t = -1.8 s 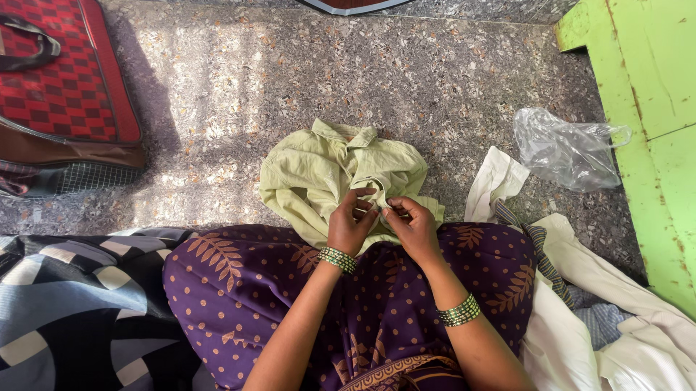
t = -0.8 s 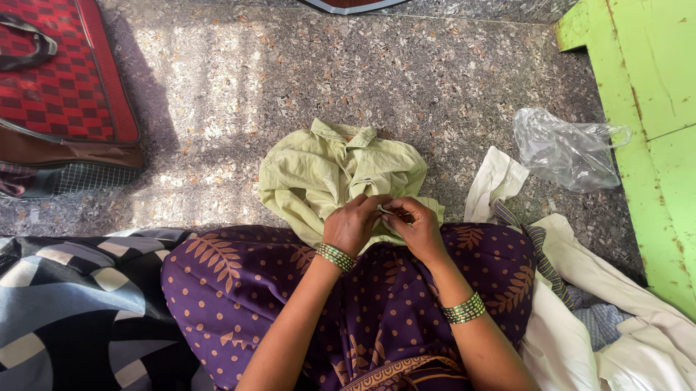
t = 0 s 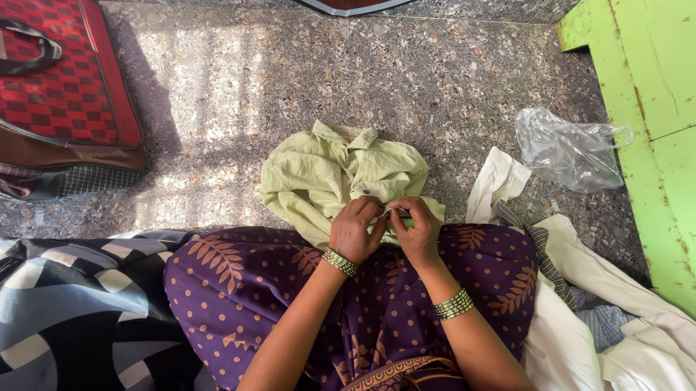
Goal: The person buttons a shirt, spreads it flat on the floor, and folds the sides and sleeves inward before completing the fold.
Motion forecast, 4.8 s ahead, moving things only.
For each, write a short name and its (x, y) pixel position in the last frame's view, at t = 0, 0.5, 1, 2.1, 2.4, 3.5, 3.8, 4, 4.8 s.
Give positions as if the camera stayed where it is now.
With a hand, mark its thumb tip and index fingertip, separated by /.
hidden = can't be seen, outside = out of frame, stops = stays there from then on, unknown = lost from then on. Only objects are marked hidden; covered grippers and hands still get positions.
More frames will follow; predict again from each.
left hand: (382, 217)/(378, 209) (376, 209)/(379, 197) (382, 212)/(377, 206) (347, 215)/(346, 199) (345, 204)/(351, 196) (374, 229)/(375, 213) (377, 230)/(374, 212) (377, 232)/(373, 204) (371, 229)/(376, 200)
right hand: (392, 207)/(395, 204) (395, 204)/(397, 201) (390, 210)/(389, 201) (394, 211)/(395, 193) (394, 217)/(391, 206) (388, 222)/(391, 205) (385, 224)/(389, 201) (383, 225)/(386, 202) (378, 229)/(382, 213)

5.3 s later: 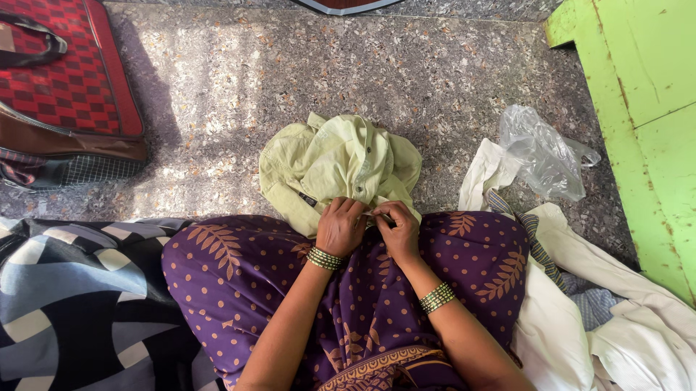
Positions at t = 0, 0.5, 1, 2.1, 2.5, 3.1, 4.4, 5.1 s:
left hand: (364, 215)/(364, 209) (365, 220)/(369, 207) (358, 209)/(357, 200) (342, 192)/(336, 188) (372, 206)/(374, 198) (375, 212)/(369, 199) (379, 219)/(374, 209) (384, 220)/(380, 209)
right hand: (376, 214)/(377, 210) (375, 218)/(377, 218) (375, 211)/(379, 207) (422, 187)/(433, 160) (394, 199)/(399, 180) (389, 213)/(390, 192) (390, 216)/(392, 212) (393, 213)/(398, 212)

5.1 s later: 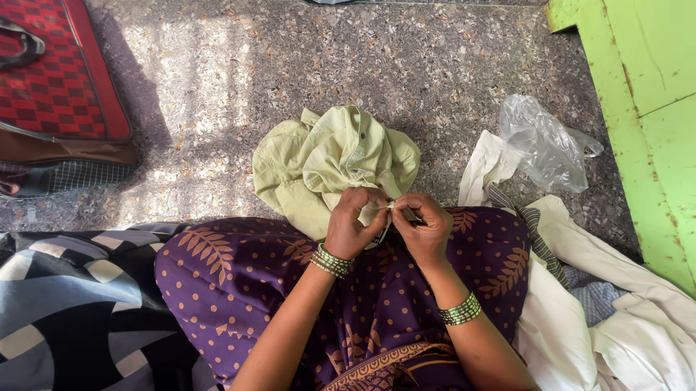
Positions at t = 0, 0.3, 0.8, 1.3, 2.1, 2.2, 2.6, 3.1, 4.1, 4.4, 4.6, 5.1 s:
light green button-up shirt: (335, 167) (337, 171) (336, 173) (335, 178) (332, 186) (332, 189) (337, 188) (339, 196) (375, 214) (362, 219) (353, 200) (347, 174)
left hand: (385, 214)/(381, 202) (388, 227)/(373, 186) (360, 228)/(363, 206) (363, 229)/(364, 209) (321, 153)/(320, 144) (314, 143)/(314, 131) (327, 142)/(310, 120) (325, 163)/(314, 154) (381, 213)/(384, 203) (371, 189)/(371, 180) (349, 142)/(348, 132) (322, 72)/(317, 70)
right hand: (395, 206)/(399, 205) (404, 192)/(408, 183) (379, 260)/(375, 244) (368, 230)/(369, 221) (352, 199)/(352, 198) (367, 165)/(366, 167) (353, 141)/(368, 126) (363, 169)/(365, 162) (409, 228)/(411, 195) (408, 230)/(401, 193) (407, 216)/(397, 182) (402, 151)/(404, 141)

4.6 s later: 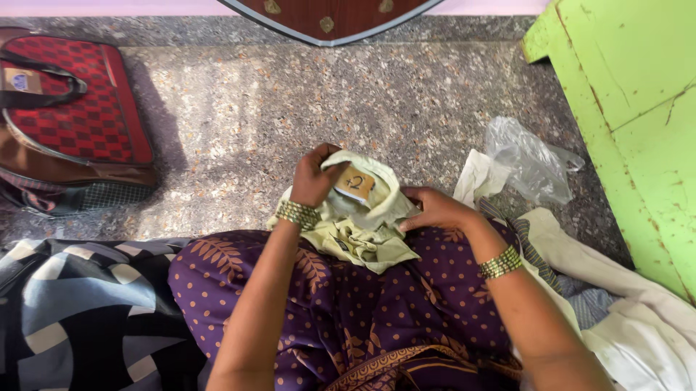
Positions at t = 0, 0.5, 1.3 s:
light green button-up shirt: (350, 215) (345, 193) (369, 145)
left hand: (346, 163)/(345, 156) (321, 106)/(318, 105) (376, 38)/(354, 18)
right hand: (400, 228)/(391, 199) (394, 173)/(396, 166) (409, 60)/(404, 41)

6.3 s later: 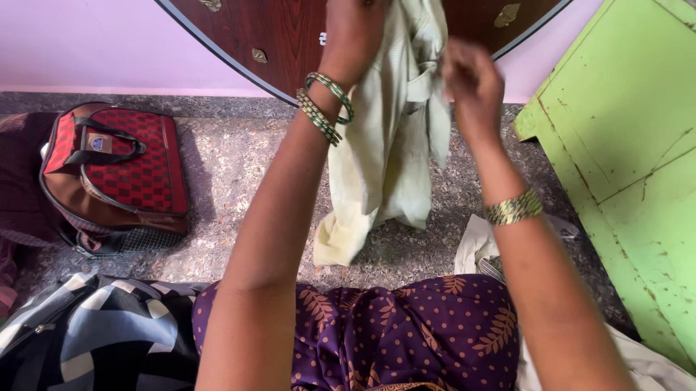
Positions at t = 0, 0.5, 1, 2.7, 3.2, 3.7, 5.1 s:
light green button-up shirt: (381, 130) (372, 146) (362, 162) (363, 117) (314, 142) (268, 166) (341, 194)
right hand: (449, 69)/(455, 49) (418, 213)/(420, 210) (465, 95)/(465, 65) (538, 1)/outside unknown

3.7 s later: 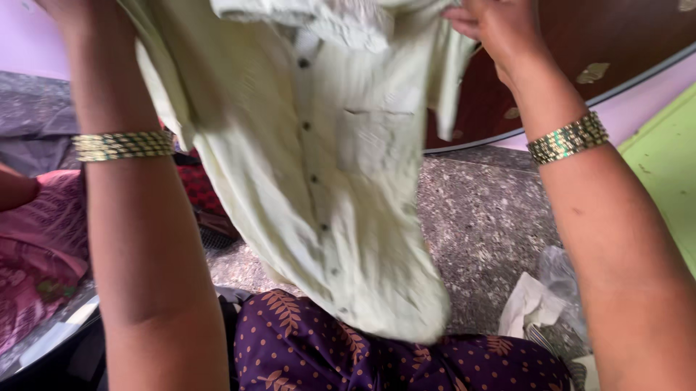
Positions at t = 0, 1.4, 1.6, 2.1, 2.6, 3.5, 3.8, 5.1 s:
light green button-up shirt: (321, 163) (382, 189) (384, 189) (386, 205) (397, 211) (389, 211) (395, 204) (381, 220)
right hand: (469, 1)/outside (479, 278)/(501, 276) (472, 290)/(491, 299) (529, 303)/(538, 301) (553, 249)/(551, 246) (475, 207)/(483, 211) (505, 220)/(511, 214) (498, 251)/(503, 250)

